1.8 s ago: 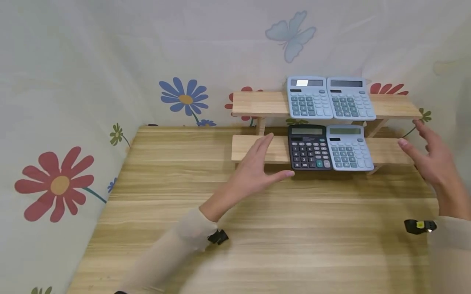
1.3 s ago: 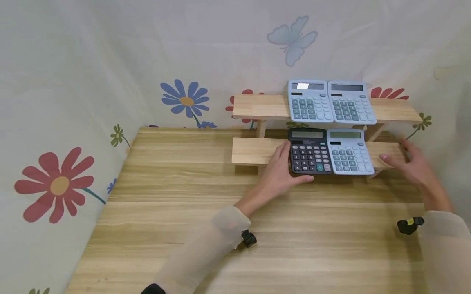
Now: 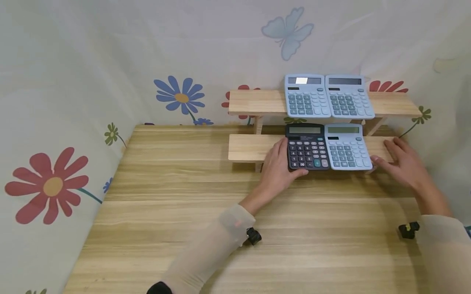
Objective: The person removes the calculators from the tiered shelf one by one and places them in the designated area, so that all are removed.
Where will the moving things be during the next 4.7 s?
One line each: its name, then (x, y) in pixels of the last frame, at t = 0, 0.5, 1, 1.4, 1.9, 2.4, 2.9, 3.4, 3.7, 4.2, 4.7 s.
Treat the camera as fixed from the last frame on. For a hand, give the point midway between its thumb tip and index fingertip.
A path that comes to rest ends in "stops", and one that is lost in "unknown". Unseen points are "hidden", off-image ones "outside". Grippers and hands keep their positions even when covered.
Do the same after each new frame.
black calculator: (307, 147) (307, 148) (308, 149) (308, 153) (308, 153) (308, 151) (302, 161) (302, 162) (298, 166) (275, 159) (236, 148)
left hand: (290, 153) (289, 154) (290, 157) (291, 163) (291, 168) (289, 162) (291, 165) (288, 168) (284, 170) (260, 163) (223, 154)

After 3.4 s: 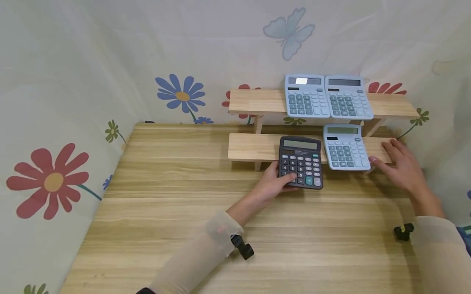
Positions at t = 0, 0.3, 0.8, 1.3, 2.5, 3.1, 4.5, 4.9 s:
black calculator: (301, 162) (297, 165) (275, 158) (236, 147) (164, 140) (161, 139) (158, 140) (158, 140)
left hand: (287, 168) (284, 170) (260, 162) (223, 153) (156, 145) (153, 144) (143, 145) (142, 145)

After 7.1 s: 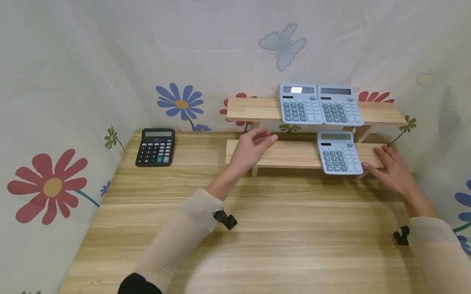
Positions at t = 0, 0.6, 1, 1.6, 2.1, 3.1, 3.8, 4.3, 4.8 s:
light blue calculator: (300, 104) (300, 104) (301, 104) (300, 110) (299, 113) (301, 118) (299, 120) (275, 122) (237, 109)
left hand: (267, 134) (282, 125) (282, 122) (284, 129) (285, 127) (288, 126) (286, 128) (261, 131) (223, 119)

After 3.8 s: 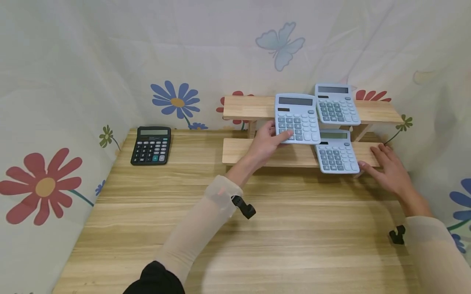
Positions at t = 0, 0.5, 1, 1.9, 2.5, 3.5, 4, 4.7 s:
light blue calculator: (297, 118) (273, 121) (233, 108) (187, 119) (189, 141) (191, 139) (188, 139) (191, 143)
left hand: (283, 127) (258, 129) (220, 118) (176, 128) (178, 147) (181, 144) (178, 143) (178, 148)

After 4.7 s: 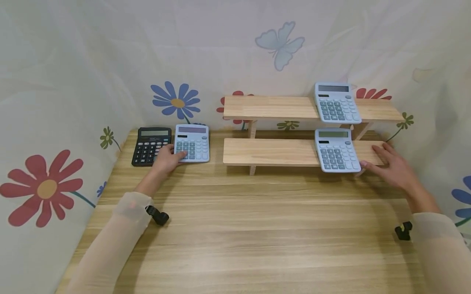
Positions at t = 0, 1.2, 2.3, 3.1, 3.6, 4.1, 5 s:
left hand: (179, 148) (178, 150) (183, 153) (184, 152) (185, 144) (213, 142) (276, 113)

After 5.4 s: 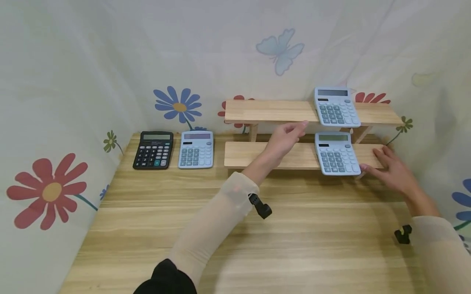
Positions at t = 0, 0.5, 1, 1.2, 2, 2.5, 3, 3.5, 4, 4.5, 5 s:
light blue calculator: (337, 107) (337, 107) (336, 107) (337, 107) (329, 113) (329, 114) (332, 119) (331, 121) (329, 122) (312, 124) (258, 138)
left hand: (300, 124) (312, 126) (319, 124) (319, 123) (314, 131) (316, 124) (320, 128) (317, 129) (316, 129) (297, 131) (243, 144)

